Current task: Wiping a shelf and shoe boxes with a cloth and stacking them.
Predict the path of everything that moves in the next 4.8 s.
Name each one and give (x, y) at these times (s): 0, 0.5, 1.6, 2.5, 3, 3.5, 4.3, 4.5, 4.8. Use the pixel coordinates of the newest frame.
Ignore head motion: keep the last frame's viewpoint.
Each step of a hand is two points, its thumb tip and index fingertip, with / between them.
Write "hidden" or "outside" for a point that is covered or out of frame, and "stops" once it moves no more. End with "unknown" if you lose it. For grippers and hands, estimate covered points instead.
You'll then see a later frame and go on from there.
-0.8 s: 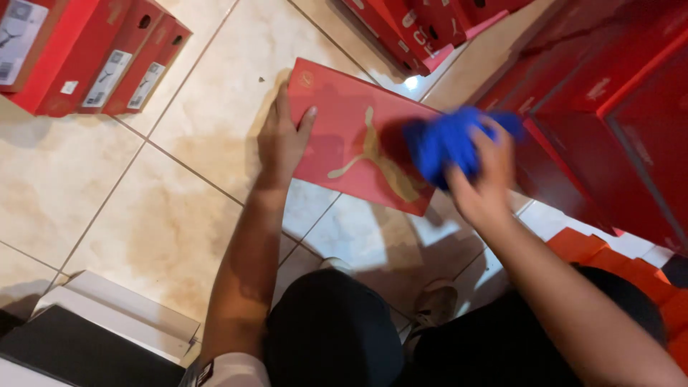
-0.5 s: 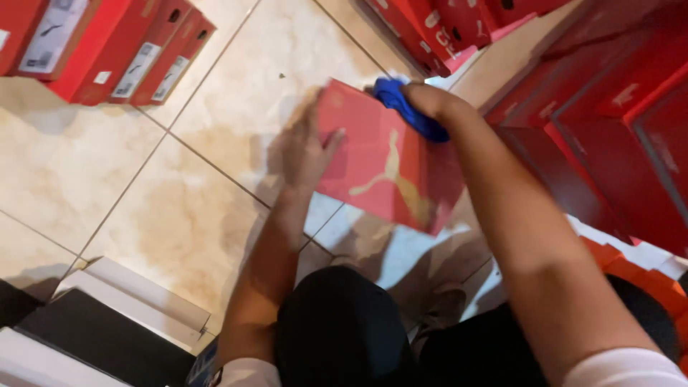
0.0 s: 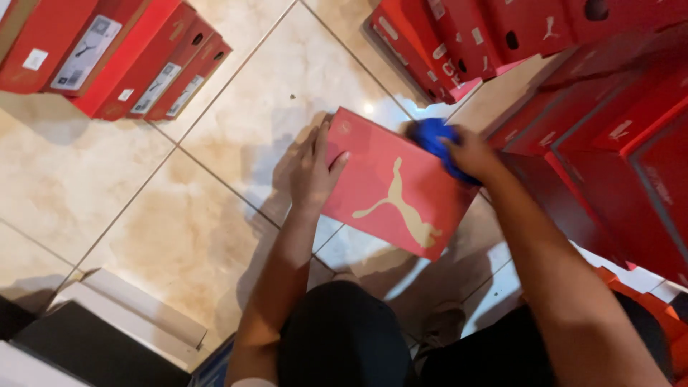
red Puma shoe box: (396, 185) (366, 165) (340, 151) (299, 146) (224, 176) (4, 206) outside outside outside
blue cloth: (444, 145) (453, 169) (387, 189) (290, 275) (332, 232) (164, 275) (99, 188) (124, 186) (165, 177)
left hand: (349, 157)/(326, 127) (304, 154)/(280, 141) (283, 175)/(259, 150) (279, 219)/(246, 206) (235, 251)/(191, 226) (71, 281)/(31, 252) outside outside outside
right hand: (439, 138)/(444, 134) (461, 162)/(467, 153) (386, 180)/(395, 180) (285, 268)/(284, 273) (303, 212)/(304, 178) (88, 268)/(97, 212) (82, 129)/(107, 137) (87, 147)/(106, 110) (124, 187)/(107, 147)

